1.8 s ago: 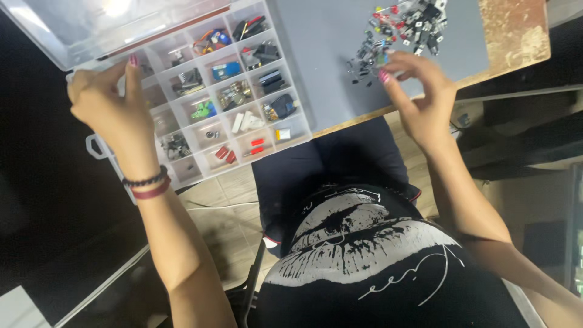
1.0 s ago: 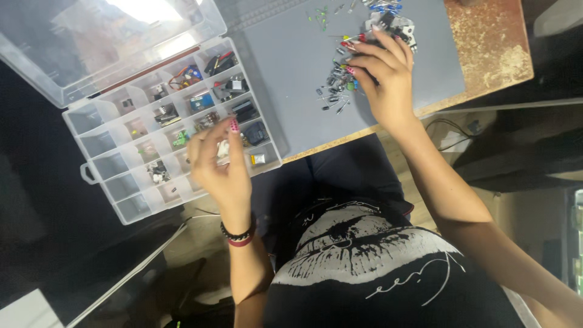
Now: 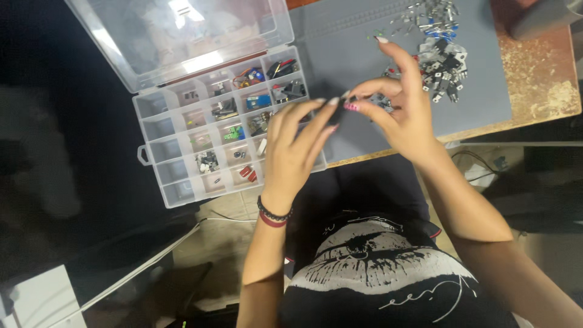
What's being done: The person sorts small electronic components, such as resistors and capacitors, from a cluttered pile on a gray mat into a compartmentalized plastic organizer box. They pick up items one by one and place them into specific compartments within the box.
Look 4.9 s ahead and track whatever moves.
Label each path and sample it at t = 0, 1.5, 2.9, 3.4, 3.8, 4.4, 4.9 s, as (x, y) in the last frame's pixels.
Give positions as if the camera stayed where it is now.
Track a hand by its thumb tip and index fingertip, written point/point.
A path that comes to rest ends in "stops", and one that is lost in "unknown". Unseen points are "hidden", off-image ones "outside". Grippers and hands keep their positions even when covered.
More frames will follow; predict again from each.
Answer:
small black capacitor with silver top: (351, 98) (336, 120) (335, 120) (339, 118) (329, 118) (324, 122) (317, 123)
left hand: (333, 126)/(332, 102) (329, 125)/(333, 116) (327, 128)/(332, 117) (334, 131)/(336, 118) (324, 128)/(326, 111) (319, 125)/(319, 113) (312, 117)/(327, 109)
right hand: (352, 105)/(382, 46) (336, 128)/(341, 91) (321, 131)/(328, 88) (328, 129)/(335, 96) (324, 133)/(327, 91) (322, 131)/(332, 95) (315, 136)/(319, 111)

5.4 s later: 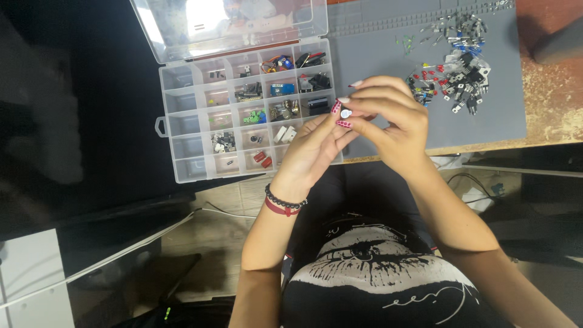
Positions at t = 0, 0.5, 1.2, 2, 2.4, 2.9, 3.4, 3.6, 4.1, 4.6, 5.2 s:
small black capacitor with silver top: (345, 114) (368, 106) (358, 112) (347, 118) (349, 116) (353, 111) (357, 107) (358, 106) (341, 128) (277, 100) (212, 71)
left hand: (339, 106)/(357, 113) (333, 116)/(358, 112) (337, 133)/(355, 129) (332, 125)/(344, 114) (342, 124)/(346, 112) (340, 121)/(346, 109) (339, 122)/(348, 108) (348, 124)/(356, 108) (337, 132)/(341, 118) (277, 114)/(278, 107) (214, 74)/(211, 66)
right hand: (339, 119)/(345, 100) (358, 111)/(361, 97) (348, 134)/(347, 125) (346, 121)/(347, 112) (348, 120)/(351, 111) (354, 115)/(358, 106) (364, 109)/(361, 100) (366, 108)/(360, 103) (348, 125)/(345, 126) (353, 131)/(346, 134) (375, 130)/(372, 133)

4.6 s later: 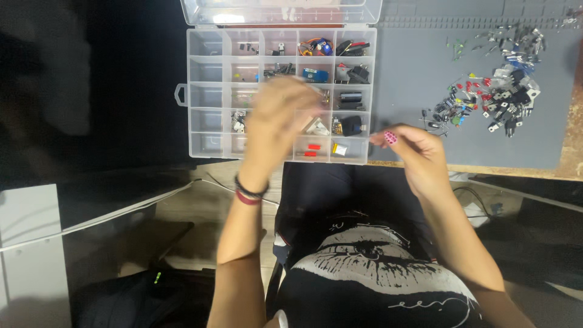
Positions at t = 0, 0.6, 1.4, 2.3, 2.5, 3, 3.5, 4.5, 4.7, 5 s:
small black capacitor with silver top: (313, 89) (246, 44) hidden hidden hidden hidden hidden hidden hidden hidden
yellow LED: (472, 76) (472, 76) (472, 76) hidden hidden (395, 124) (399, 117) (408, 102) (405, 102) hidden
left hand: (318, 107)/(319, 100) (247, 48)/(246, 38) (277, 61)/(270, 64) (389, 160)/(392, 157) (387, 156)/(394, 146) (394, 118)/(403, 105) (397, 115)/(385, 78) (409, 106)/(402, 127) (402, 105)/(408, 124) (397, 101)/(399, 117)
right hand: (387, 136)/(379, 137) (407, 137)/(403, 140) (429, 122)/(437, 116) (482, 78)/(483, 76) (486, 72)/(485, 76) (411, 117)/(427, 107) (405, 106)/(397, 105) (423, 100)/(417, 102) (419, 100)/(411, 101) (414, 100)/(405, 106)

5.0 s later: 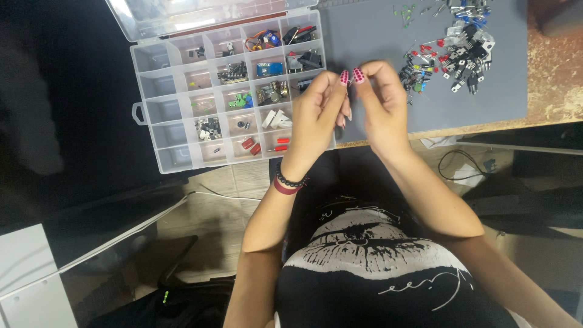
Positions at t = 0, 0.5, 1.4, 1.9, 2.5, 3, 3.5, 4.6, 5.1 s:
left hand: (342, 81)/(349, 97) (345, 86)/(354, 100) (349, 87)/(349, 76) (350, 89)/(351, 81) (355, 86)/(361, 78) (358, 86)/(373, 81) (330, 83)/(351, 83) (336, 102)/(337, 96) (293, 116)/(288, 110)
right hand: (360, 76)/(354, 84) (369, 78)/(361, 87) (359, 90)/(346, 91) (351, 78)/(352, 72) (368, 77)/(366, 74) (382, 76)/(372, 83) (379, 76)/(369, 84) (358, 91)/(348, 99) (313, 111)/(308, 116)

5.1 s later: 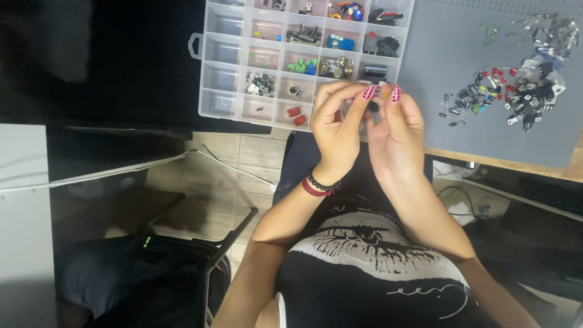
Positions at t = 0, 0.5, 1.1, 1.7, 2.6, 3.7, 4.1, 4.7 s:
yellow LED: hidden (224, 70) (266, 26) stops
left hand: (370, 92)/(368, 84) (208, 69)/(204, 64) (257, 16)/(261, 17) (273, 13)/(269, 3) (396, 99)/(402, 92) (451, 76)/(450, 77) (446, 76)/(446, 79) (456, 79)/(457, 89)
right hand: (392, 93)/(384, 97) (447, 75)/(448, 84) (437, 79)/(437, 86) (482, 81)/(484, 88) (476, 23)/(493, 16) (473, 69)/(488, 66) (468, 72)/(449, 94) (467, 80)/(442, 98)

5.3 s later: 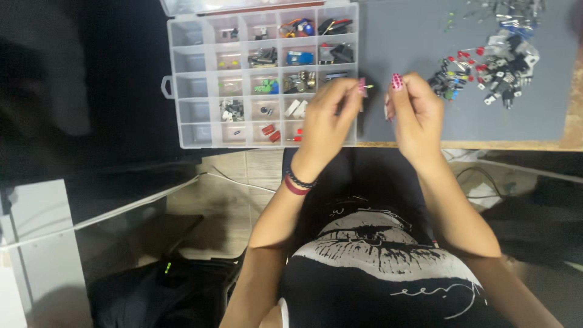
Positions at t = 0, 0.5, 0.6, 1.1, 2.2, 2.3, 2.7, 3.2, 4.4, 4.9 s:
small green LED: (368, 87) (230, 85) (222, 84) (230, 86) hidden hidden hidden hidden hidden hidden
small green LED: hidden hidden hidden hidden hidden hidden hidden (423, 63) (402, 86) (399, 81)
left hand: (358, 88)/(360, 92) (227, 91)/(231, 94) (219, 91)/(222, 92) (223, 95)/(221, 97) (251, 97)/(254, 100) (254, 97)/(255, 99) (290, 96)/(292, 91) (374, 90)/(377, 79) (390, 90)/(397, 82) (392, 89)/(391, 94)
right hand: (398, 80)/(388, 103) (394, 93)/(387, 110) (396, 92)/(388, 110) (421, 91)/(410, 107) (438, 26)/(450, 22) (439, 25)/(448, 22) (447, 35)/(454, 24) (427, 65)/(435, 43) (413, 82)/(393, 102) (404, 82)/(395, 101)

